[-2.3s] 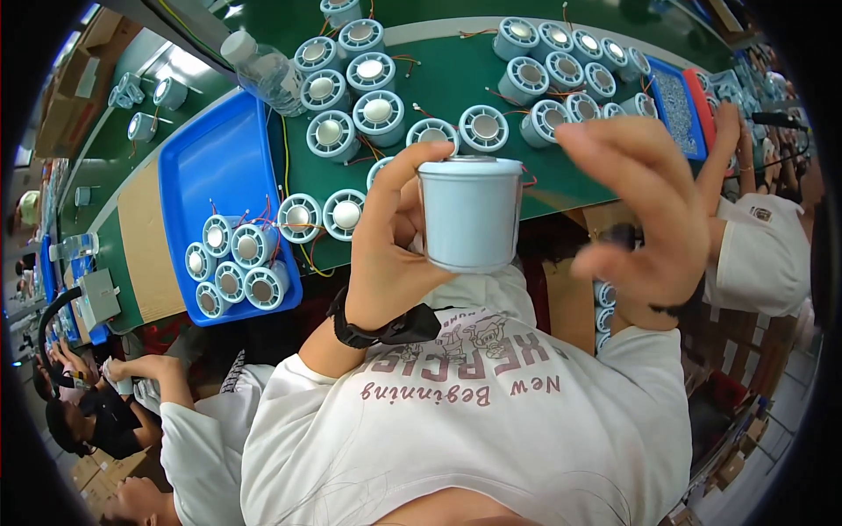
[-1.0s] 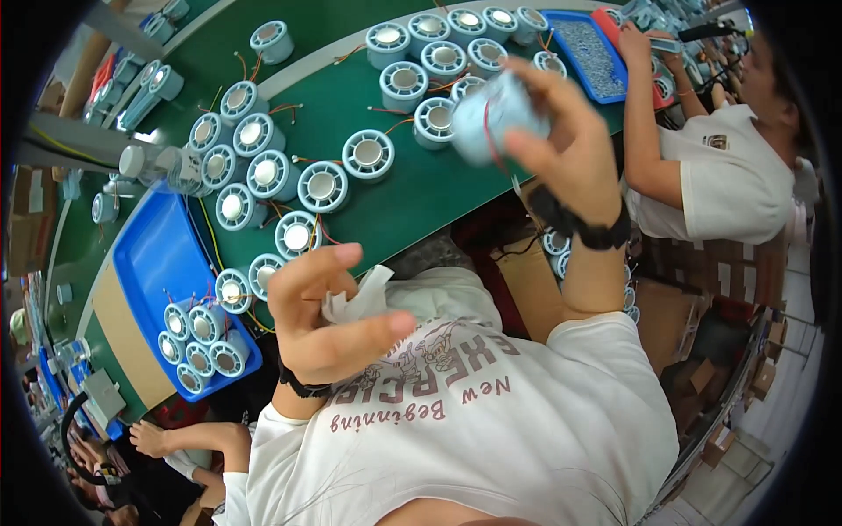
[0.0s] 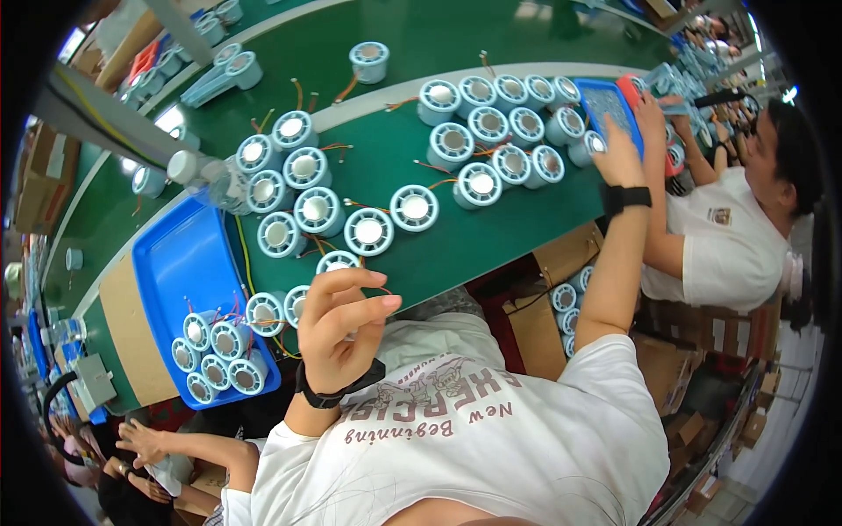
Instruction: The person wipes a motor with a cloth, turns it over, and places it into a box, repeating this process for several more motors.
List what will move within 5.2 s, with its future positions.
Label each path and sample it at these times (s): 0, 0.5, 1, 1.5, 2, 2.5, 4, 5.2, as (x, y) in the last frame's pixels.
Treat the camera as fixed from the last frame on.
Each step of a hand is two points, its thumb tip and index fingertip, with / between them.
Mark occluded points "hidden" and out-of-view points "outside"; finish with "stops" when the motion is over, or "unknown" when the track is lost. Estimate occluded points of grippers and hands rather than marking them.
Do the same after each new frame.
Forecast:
light blue cylindrical motor: (368, 60) (380, 64) (394, 246) (461, 273) (472, 285) (470, 276) hidden (571, 164)
light blue cylindrical motor: hidden hidden hidden hidden hidden hidden (312, 63) (425, 251)
small white cloth: hidden hidden (367, 312) (420, 330) (419, 331) (423, 318) (390, 316) (381, 320)
left hand: (375, 307)/(391, 299) (363, 330)/(376, 325) (410, 289)/(357, 226) (430, 301)/(438, 268) (452, 318)/(435, 253) (467, 317)/(438, 233) (409, 296)/(416, 264) (417, 298)/(385, 229)
right hand: (591, 143)/(600, 112) (408, 61)/(367, 49) (452, 252)/(389, 181) (468, 300)/(488, 211) (456, 318)/(529, 211) (470, 327)/(513, 223) (378, 71)/(339, 45) (476, 291)/(422, 190)

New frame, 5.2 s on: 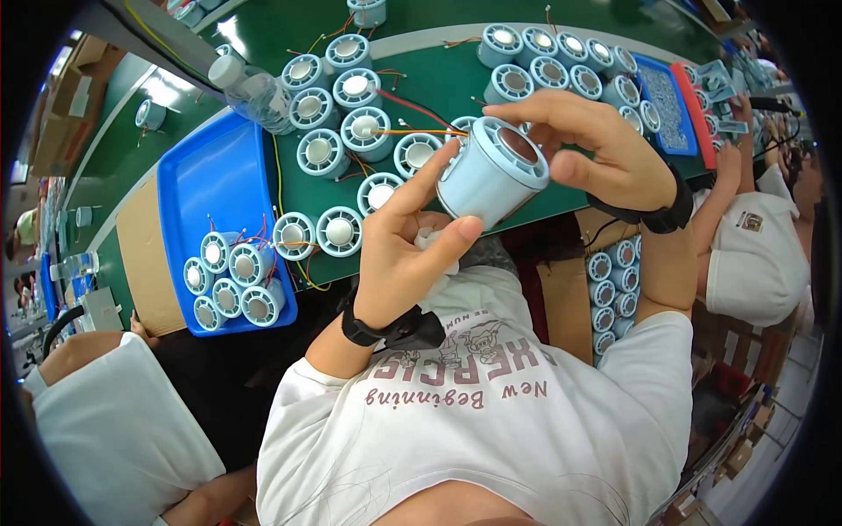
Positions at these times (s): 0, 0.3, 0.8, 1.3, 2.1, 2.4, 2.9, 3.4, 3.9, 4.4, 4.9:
light blue cylindrical motor: (491, 172) (518, 205) (509, 202) (634, 164) hidden hidden hidden (659, 149) stops
light blue cylindrical motor: hidden hidden hidden hidden outside (500, 0) (455, 89) (534, 226) (542, 221) (638, 168) hidden
small white cloth: (432, 243) (460, 271) hidden hidden hidden hidden (404, 244) (475, 270) hidden hidden hidden
left hand: (476, 223)/(448, 146) (453, 213)/(492, 210) (453, 192)/(496, 193) (488, 234)/(496, 204) (471, 242)/(487, 227) (412, 238)/(433, 207) (447, 216)/(415, 147) (480, 216)/(512, 195) (497, 223)/(516, 215) (523, 238)/(527, 205) (514, 250)/(525, 225)
right hand: (542, 222)/(495, 110) (535, 265)/(494, 137) (533, 259)/(507, 149) (620, 174)/(645, 148) (503, 9)/outside (509, 7)/outside (501, 92)/(444, 34) (560, 260)/(517, 162) (553, 273)/(548, 171) (620, 175)/(647, 158) (581, 68)/(591, 26)

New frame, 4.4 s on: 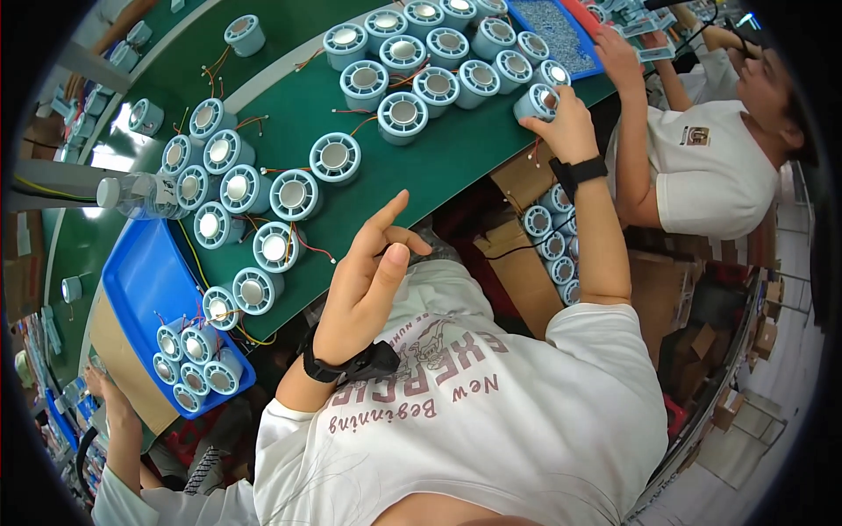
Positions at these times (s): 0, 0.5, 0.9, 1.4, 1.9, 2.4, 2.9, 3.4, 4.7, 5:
light blue cylindrical motor: (537, 105) hidden hidden hidden hidden hidden (524, 94) stops
light blue cylindrical motor: hidden (235, 33) (288, 15) (253, 182) (341, 249) (356, 238) (499, 119) (495, 111) stops
light blue cylindrical motor: hidden hidden hidden hidden hidden hidden hidden (221, 35) (300, 225) (328, 250)
left hand: (397, 242)/(405, 200) (398, 255)/(409, 222) (298, 300)/(294, 263) (308, 243)/(237, 194) (298, 280)/(299, 194) (285, 258)/(367, 214) (320, 260)/(356, 215) (332, 257)/(364, 222) (271, 280)/(319, 219) (301, 293)/(337, 228)
right hand: (521, 120)/(545, 91) (411, 35)/outside (308, 21)/(266, 11) (323, 173)/(234, 133) (391, 227)/(293, 184) (431, 283)/(340, 175) (488, 134)/(498, 94) (489, 92)/(502, 55) (363, 246)/(278, 173) (384, 256)/(341, 167)

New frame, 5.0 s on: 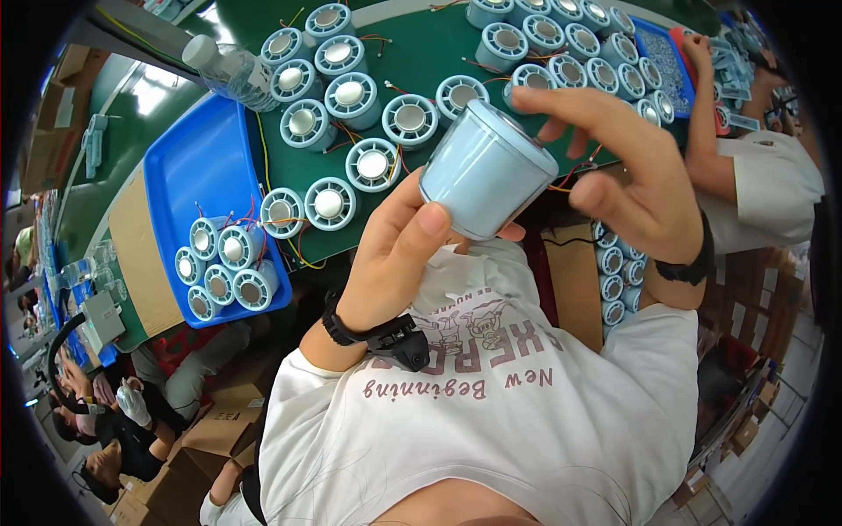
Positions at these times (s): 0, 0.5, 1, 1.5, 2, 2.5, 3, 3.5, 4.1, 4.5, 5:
light blue cylindrical motor: (487, 171) (309, 27) (301, 45) stops
light blue cylindrical motor: hidden hidden hidden (245, 22) outside (513, 183) (531, 208) (524, 202) (514, 205) (569, 152) (595, 108)
left hand: (439, 204)/(477, 159) (398, 227)/(401, 174) (378, 228)/(389, 185) (398, 243)/(410, 206) (419, 203)/(428, 157) (460, 193)/(491, 163) (447, 179)/(503, 181) (519, 283)/(476, 163) (455, 231)/(479, 177) (460, 206)/(463, 171) (485, 227)/(492, 205)
right hand: (560, 195)/(530, 98) (302, 52)/(287, 7) outside (272, 18)/(231, 16) outside (578, 228)/(530, 115) (565, 260)/(525, 154) (575, 282)/(510, 143) (586, 270)/(491, 134) (563, 184)/(574, 130) (557, 127)/(569, 76)

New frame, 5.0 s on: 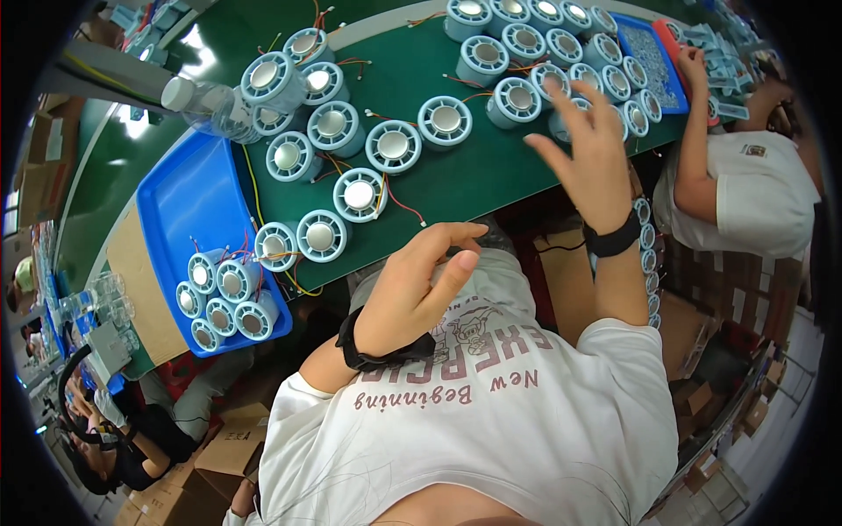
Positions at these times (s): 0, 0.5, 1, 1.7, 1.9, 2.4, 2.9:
light blue cylindrical motor: (445, 122) (480, 126) (504, 231) (544, 155) (545, 135) (543, 138) hidden
light blue cylindrical motor: (393, 146) (393, 146) (393, 146) (393, 146) (393, 146) (405, 146) (448, 206)
small white cloth: hidden (420, 262) hidden hidden hidden hidden (401, 267)
left hand: (472, 255)/(479, 229) (453, 243)/(437, 187) (479, 255)/(482, 190) (482, 237)/(496, 237) (488, 246)/(498, 237) (454, 260)/(456, 233) (450, 249)/(411, 176)
right hand: (540, 140)/(549, 87) (509, 158)/(467, 95) (548, 276)/(507, 157) (543, 183)/(551, 123) (546, 160)/(557, 106) (426, 163)/(382, 120) (504, 253)/(448, 147)

